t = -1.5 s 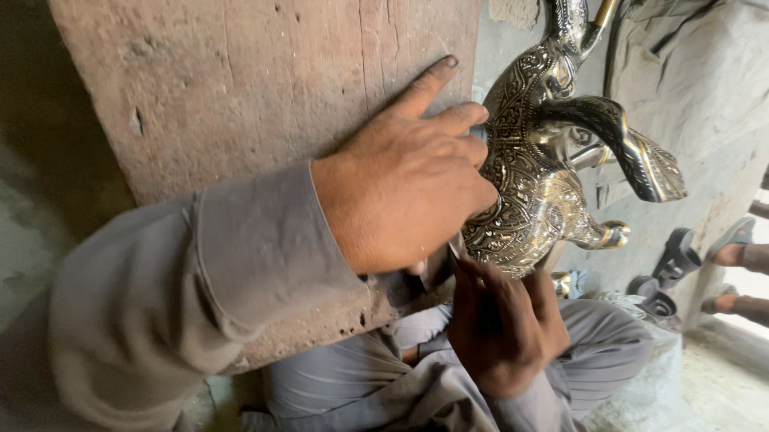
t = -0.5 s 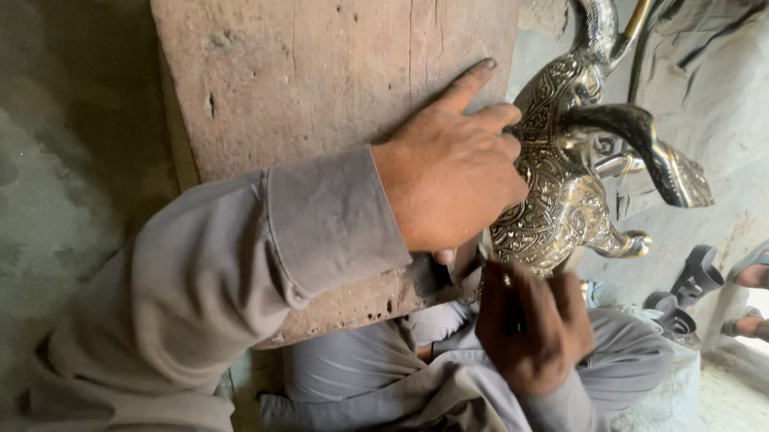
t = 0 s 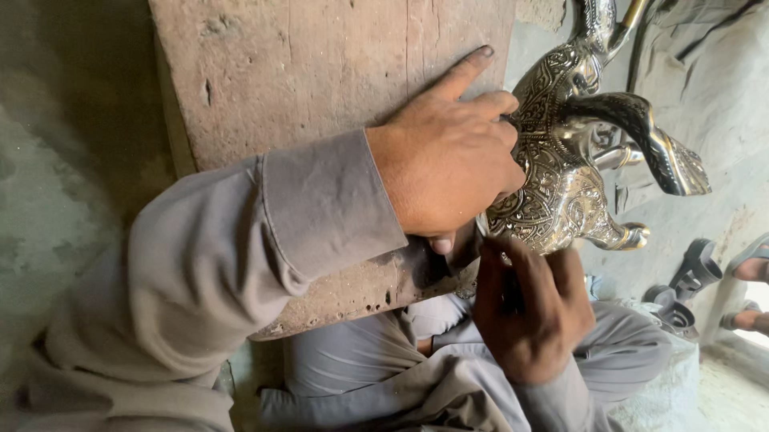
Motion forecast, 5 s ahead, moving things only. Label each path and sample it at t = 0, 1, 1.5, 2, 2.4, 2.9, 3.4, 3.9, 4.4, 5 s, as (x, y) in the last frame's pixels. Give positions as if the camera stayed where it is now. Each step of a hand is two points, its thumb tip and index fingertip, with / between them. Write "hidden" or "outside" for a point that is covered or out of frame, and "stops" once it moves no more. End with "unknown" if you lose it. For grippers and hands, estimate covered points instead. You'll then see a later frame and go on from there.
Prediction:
engraved brass elephant statue: (547, 168) (547, 168) (547, 168) (547, 168) (547, 168) (547, 168) (547, 168) (547, 168) (512, 207) (570, 207)
small metal chisel: (483, 230) (585, 338) (626, 382) (599, 424) (528, 412) (533, 431) (444, 327) hidden hidden hidden
small reddish-brown sharpening stone: (463, 246) (458, 245) (333, 212) (156, 258) (174, 296) stops
left hand: (445, 238)/(497, 189) (442, 232)/(494, 191) (313, 243)/(331, 172) (181, 252)/(104, 223) (455, 424)/(471, 399) outside (448, 344)/(444, 323) (436, 300)/(436, 294) (447, 300)/(434, 293) (523, 298)/(514, 304)
right hand: (496, 260)/(497, 249) (485, 242)/(495, 231) (611, 377)/(634, 364) (667, 431)/(653, 415) (591, 419)/(572, 412) (571, 418)/(550, 395) (644, 368)/(623, 353) outside (566, 53)/(592, 61) (682, 82)/(664, 56)

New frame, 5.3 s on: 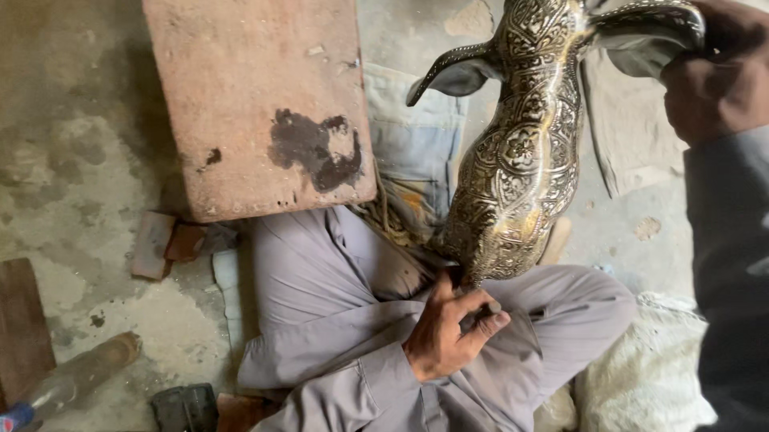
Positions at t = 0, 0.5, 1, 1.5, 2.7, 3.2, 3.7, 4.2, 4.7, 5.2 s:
engraved brass elephant statue: (523, 162) (553, 164) (527, 162) (535, 178) stops
small metal chisel: (478, 314) (494, 307) (488, 307) (478, 323) (497, 197) (547, 217) (548, 231) (547, 233) (538, 234) (532, 229)
thick wooden mallet stick: (556, 242) (556, 242) (556, 242) (556, 242) (752, 289) (768, 267) (720, 242) (750, 235) (737, 226) (721, 197)
left hand: (505, 322)/(493, 311) (513, 316)/(506, 303) (496, 317)/(483, 303) (485, 331)/(477, 316) (510, 221)/(503, 193) (543, 248)/(556, 201) (543, 252)/(556, 220) (543, 253)/(554, 221) (536, 252)/(543, 221) (530, 248)/(534, 214)
right hand: (672, 68)/(664, 23) (688, 111)/(692, 77) (641, 133)/(662, 95) (627, 142)/(644, 113) (691, 312)/(749, 303) (712, 306)/(761, 287) (702, 270)/(733, 240) (697, 271)/(716, 256) (695, 267)/(707, 240) (709, 265)/(704, 210)

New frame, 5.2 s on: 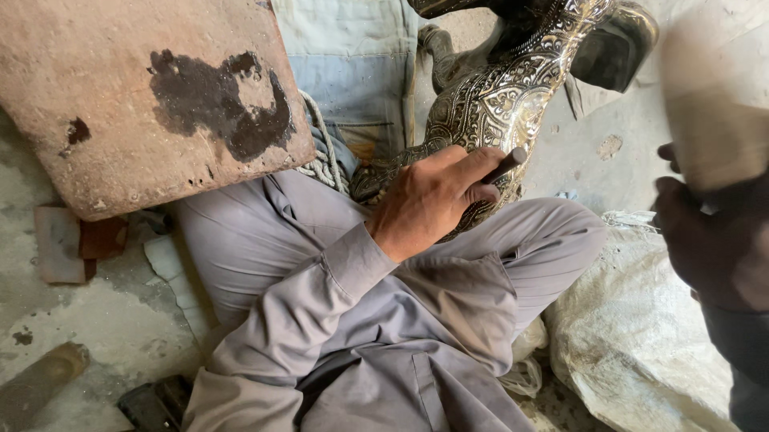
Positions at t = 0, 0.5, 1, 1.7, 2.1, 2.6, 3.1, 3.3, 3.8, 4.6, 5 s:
small metal chisel: (501, 169) (486, 171) (467, 172) (525, 178) (510, 207) (520, 220) (510, 178) (498, 160) (497, 183) (426, 140) (395, 122)
thick wooden mallet stick: (715, 114) (716, 103) (585, 111) (688, 245) (563, 244) (597, 267) (599, 237) (626, 221) (575, 189) (526, 212) (655, 208)
left hand: (501, 190)/(503, 152) (488, 189)/(488, 154) (475, 193)/(465, 168) (511, 205)/(535, 168) (490, 205)/(538, 209) (488, 208)/(518, 207) (500, 197)/(529, 172) (495, 191)/(503, 145) (487, 200)/(505, 174) (475, 198)/(496, 178) (424, 143)/(407, 128)
right hand: (684, 187)/(685, 128) (665, 161)/(713, 97) (643, 174)/(637, 139) (598, 316)/(630, 295) (548, 300)/(609, 300) (518, 280)/(575, 277) (524, 283)/(567, 279) (544, 278)/(590, 277) (567, 256)/(615, 235) (563, 258)/(605, 243) (580, 269)/(619, 254)

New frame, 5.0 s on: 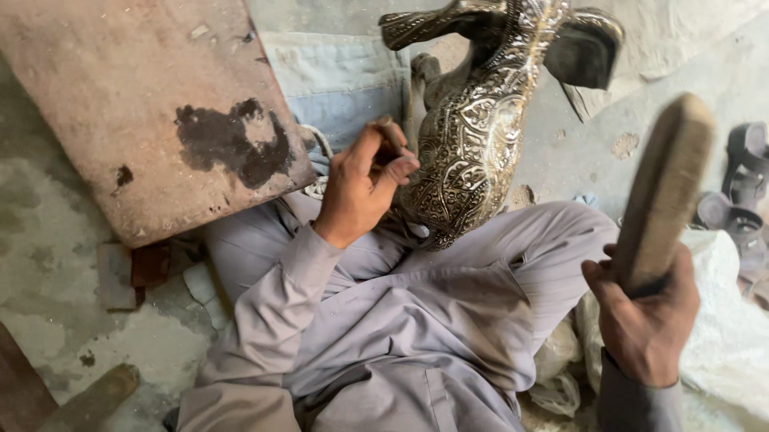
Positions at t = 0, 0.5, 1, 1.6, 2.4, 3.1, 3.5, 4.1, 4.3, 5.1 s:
small metal chisel: (387, 142) (444, 148) (421, 144) (443, 160) (459, 197) (397, 179) (369, 170) (505, 125) (513, 135) (509, 145)
thick wooden mallet stick: (663, 198) (701, 171) (510, 16) (538, 117) (583, 211) (495, 150) (645, 139) (703, 175) (723, 147) (651, 142)
left hand: (415, 158)/(399, 146) (457, 172)/(447, 140) (444, 162)/(427, 147) (458, 180)/(442, 153) (450, 201)/(462, 187) (432, 191)/(425, 179) (392, 175)/(379, 170) (500, 159)/(505, 113) (499, 163)/(521, 118) (493, 165)/(518, 129)
right hand: (592, 267)/(632, 249) (625, 231)/(677, 212) (593, 76)/(587, 30) (638, 124)/(626, 89) (648, 203)/(653, 191) (596, 156)/(583, 124) (630, 198)/(671, 155) (660, 223)/(697, 212) (657, 195)/(706, 166) (632, 189)/(658, 150)

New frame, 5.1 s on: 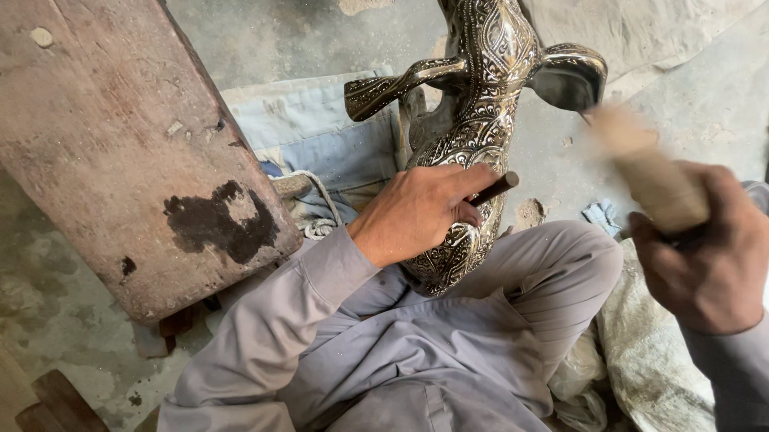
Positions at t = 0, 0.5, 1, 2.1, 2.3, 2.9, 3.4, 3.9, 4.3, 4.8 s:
small metal chisel: (493, 191) (483, 185) (468, 186) (455, 184) (451, 186) (447, 198) (447, 204) (443, 213) (447, 210) (406, 221)
thick wooden mallet stick: (649, 174) (671, 139) (669, 118) (555, 138) (600, 101) (542, 169) (544, 170) (531, 183) (615, 149) (593, 203)
left hand: (479, 211)/(499, 175) (481, 209)/(488, 165) (468, 211)/(464, 182) (460, 210)/(452, 179) (459, 215)/(452, 179) (454, 215)/(451, 184) (454, 217)/(451, 193) (443, 224)/(452, 195) (429, 228)/(450, 201) (420, 228)/(414, 218)
right hand: (632, 225)/(656, 183) (629, 213)/(658, 162) (624, 207)/(649, 155) (611, 181)/(610, 141) (613, 186)/(624, 136) (622, 186)/(626, 142) (615, 197)/(610, 152) (613, 203)/(615, 157) (595, 212)/(618, 172) (652, 231)/(664, 193)

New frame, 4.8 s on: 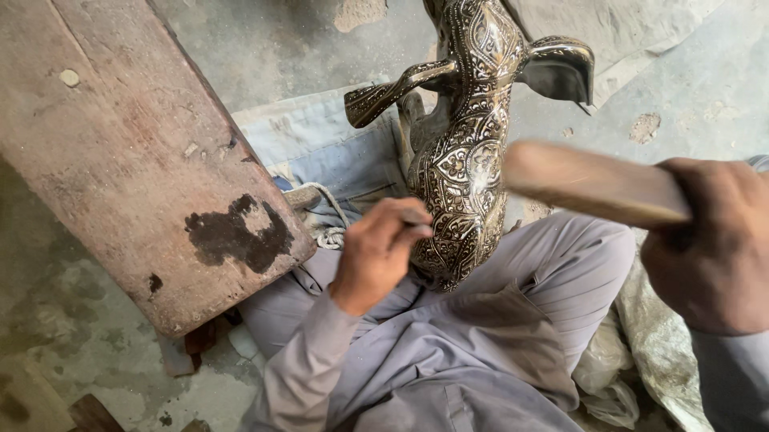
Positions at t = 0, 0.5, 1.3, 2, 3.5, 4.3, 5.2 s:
small metal chisel: (415, 220) (335, 252) (366, 227) (424, 185) (495, 177) (520, 191) (525, 190)
thick wooden mallet stick: (598, 186) (726, 207) (708, 247) (612, 131) (625, 113) (683, 184) (690, 237)
left hand: (429, 225)/(422, 216) (356, 256)/(347, 245) (395, 232)/(376, 225) (450, 195)/(428, 190) (502, 207)/(487, 176) (517, 219)/(513, 188) (502, 215)/(519, 184)
right hand: (661, 208)/(668, 169) (681, 253)/(716, 231) (659, 286)/(698, 275) (669, 186)/(691, 140) (643, 183)/(653, 133) (671, 227)/(679, 197) (622, 291)/(659, 265)

